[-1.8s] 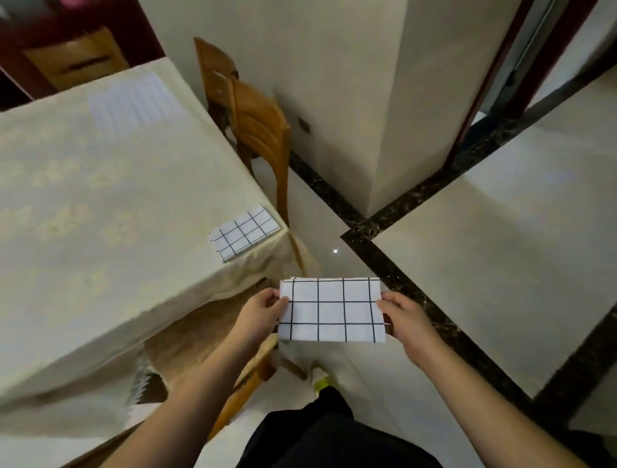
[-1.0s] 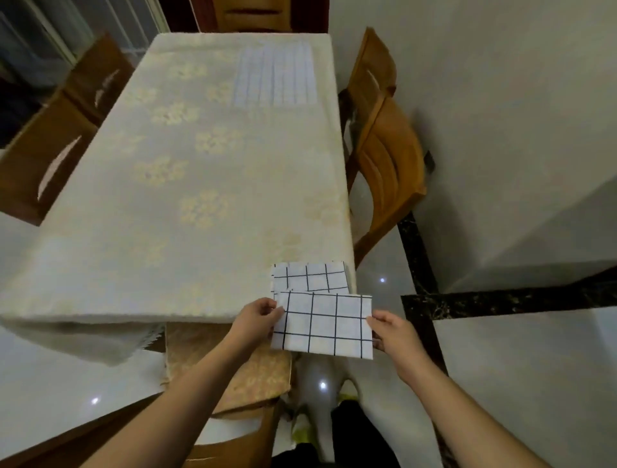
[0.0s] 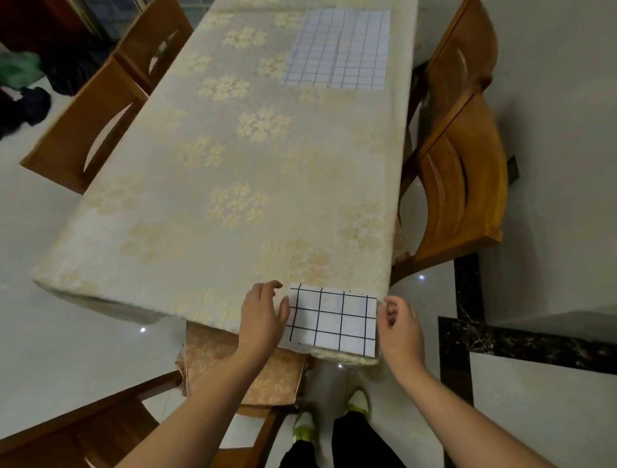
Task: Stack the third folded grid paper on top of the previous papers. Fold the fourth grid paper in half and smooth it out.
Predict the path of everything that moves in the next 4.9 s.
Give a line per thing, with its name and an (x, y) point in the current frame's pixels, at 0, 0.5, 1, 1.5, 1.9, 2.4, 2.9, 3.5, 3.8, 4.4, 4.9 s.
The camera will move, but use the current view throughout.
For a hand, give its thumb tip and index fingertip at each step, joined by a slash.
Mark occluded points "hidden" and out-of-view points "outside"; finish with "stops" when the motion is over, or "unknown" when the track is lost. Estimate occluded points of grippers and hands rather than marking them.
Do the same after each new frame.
left hand: (286, 299)/(279, 286) (316, 328)/(311, 299) (317, 328)/(303, 292) (315, 321)/(304, 284) (326, 306)/(315, 285) (306, 320)/(300, 300) (255, 406)/(245, 377) outside outside outside outside
right hand: (381, 305)/(382, 300) (333, 322)/(338, 298) (340, 326)/(350, 297) (342, 320)/(349, 287) (361, 309)/(362, 297) (348, 314)/(349, 305) (279, 380)/(282, 366) outside outside outside outside

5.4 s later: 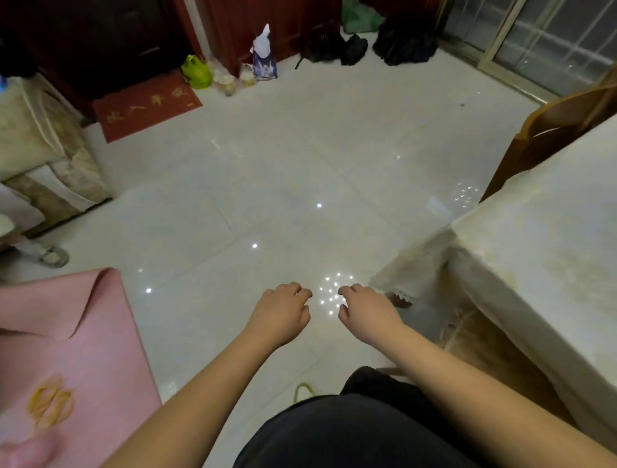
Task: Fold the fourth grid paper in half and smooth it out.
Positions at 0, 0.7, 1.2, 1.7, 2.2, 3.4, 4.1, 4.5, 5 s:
left hand: (305, 302)/(308, 290) (361, 192)/(360, 187) (387, 143)/(389, 141) (407, 88)/(414, 90) (465, 64)/(467, 68) (599, 20)/(611, 25) outside outside outside
right hand: (341, 302)/(341, 290) (385, 199)/(387, 199) (416, 155)/(417, 153) (428, 94)/(432, 100) (481, 79)/(484, 84) (605, 26)/(608, 35) outside outside outside

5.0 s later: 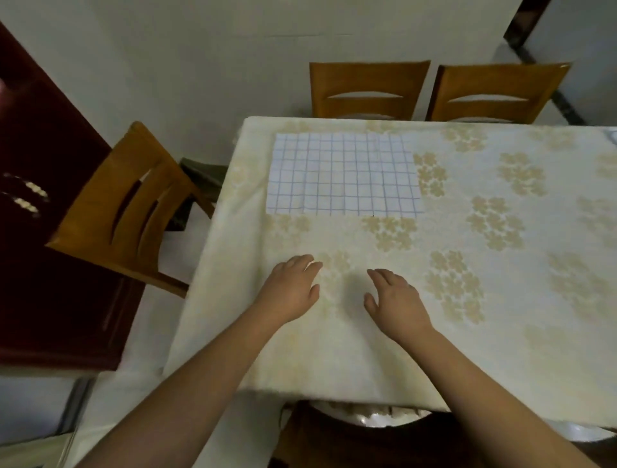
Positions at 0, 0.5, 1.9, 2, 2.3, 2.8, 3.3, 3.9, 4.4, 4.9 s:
white grid paper: (343, 173) (343, 173) (322, 259) (318, 265) (313, 281) (329, 300) (317, 287) (316, 272) stops
left hand: (316, 283)/(319, 259) (302, 235)/(302, 219) (275, 347)/(278, 322) (267, 356)/(272, 332) (253, 374)/(258, 351) (263, 375)/(261, 347) (252, 314)/(253, 289) (262, 269)/(262, 252) (279, 270)/(277, 250) (303, 292)/(303, 268)
right hand: (366, 291)/(370, 269) (340, 281)/(346, 260) (355, 316)/(345, 294) (361, 322)/(352, 305) (379, 345)/(369, 330) (420, 354)/(405, 337) (402, 288)/(396, 280) (386, 255)/(379, 244) (370, 258)/(370, 238) (340, 293)/(347, 272)

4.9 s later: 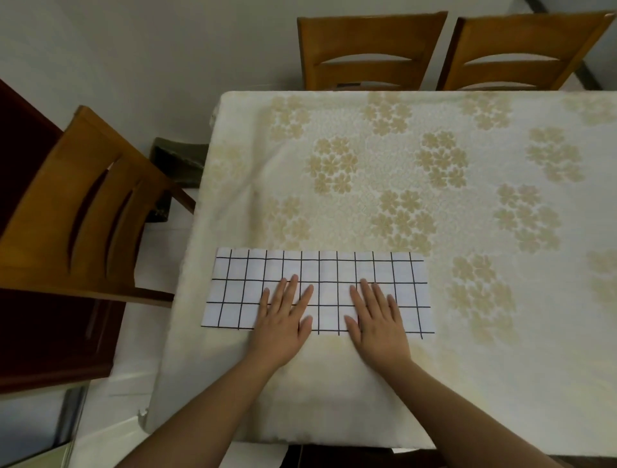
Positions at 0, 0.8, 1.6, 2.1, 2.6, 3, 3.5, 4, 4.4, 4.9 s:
white grid paper: (319, 292) (319, 292) (317, 305) (356, 297) (372, 289) (374, 294) (374, 294) (377, 294) (377, 294) (378, 299)
left hand: (307, 316)/(305, 286) (247, 310)/(238, 292) (210, 311)/(201, 305) (339, 312)/(344, 292) (375, 321)/(371, 295) (345, 329)/(337, 299) (342, 324)/(335, 295) (343, 326)/(336, 295) (344, 305)/(339, 291) (378, 257)/(365, 252)
right hand: (350, 315)/(357, 288) (367, 330)/(375, 298) (312, 359)/(316, 319) (375, 271)/(351, 288) (418, 283)/(415, 283) (428, 300)/(424, 306) (431, 297)/(428, 299) (382, 312)/(385, 283) (388, 329)/(396, 299) (402, 336)/(405, 312)

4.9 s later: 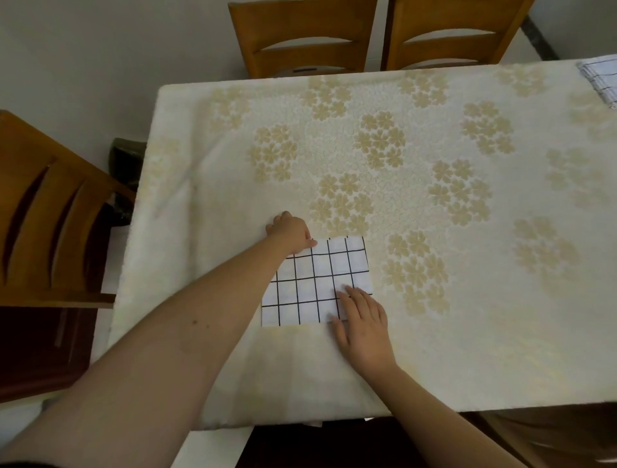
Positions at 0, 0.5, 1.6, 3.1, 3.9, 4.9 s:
white grid paper: (316, 282) (316, 290) (300, 267) (292, 328) (283, 264) (297, 325)
left hand: (317, 241)/(306, 237) (313, 250)/(304, 249) (265, 267)/(259, 248) (251, 296)/(247, 278) (241, 277)/(236, 260) (265, 340)/(256, 320)
right hand: (336, 315)/(340, 292) (351, 321)/(350, 341) (330, 295)/(334, 294) (322, 300)/(339, 317) (342, 283)/(331, 295) (336, 351)/(336, 333)

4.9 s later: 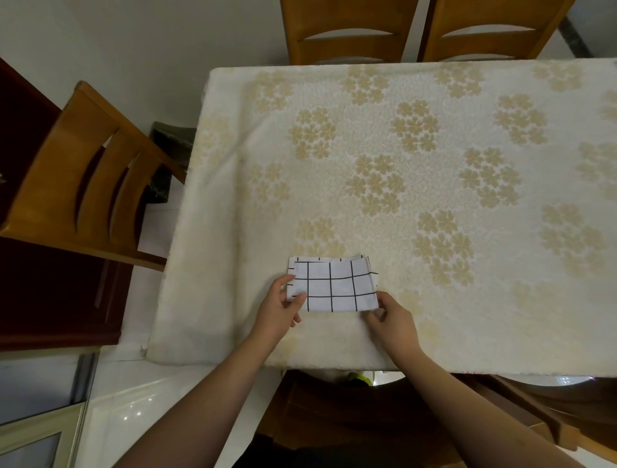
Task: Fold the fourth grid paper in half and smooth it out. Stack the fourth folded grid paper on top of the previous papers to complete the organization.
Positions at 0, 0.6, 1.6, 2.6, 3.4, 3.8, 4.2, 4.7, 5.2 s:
white grid paper: (332, 284) (329, 284) (337, 303) (333, 301) (333, 310) (338, 315) (387, 342) outside outside
left hand: (303, 294)/(295, 276) (298, 289)/(277, 263) (303, 297)/(295, 301) (323, 310)/(317, 273) (304, 301)/(292, 263) (319, 295)/(316, 281) (356, 313)/(361, 307) outside outside
right hand: (366, 308)/(366, 294) (371, 311)/(369, 295) (372, 305)/(380, 315) (347, 305)/(360, 278) (357, 315)/(357, 312) (373, 321)/(365, 322) (419, 367)/(420, 353) outside outside

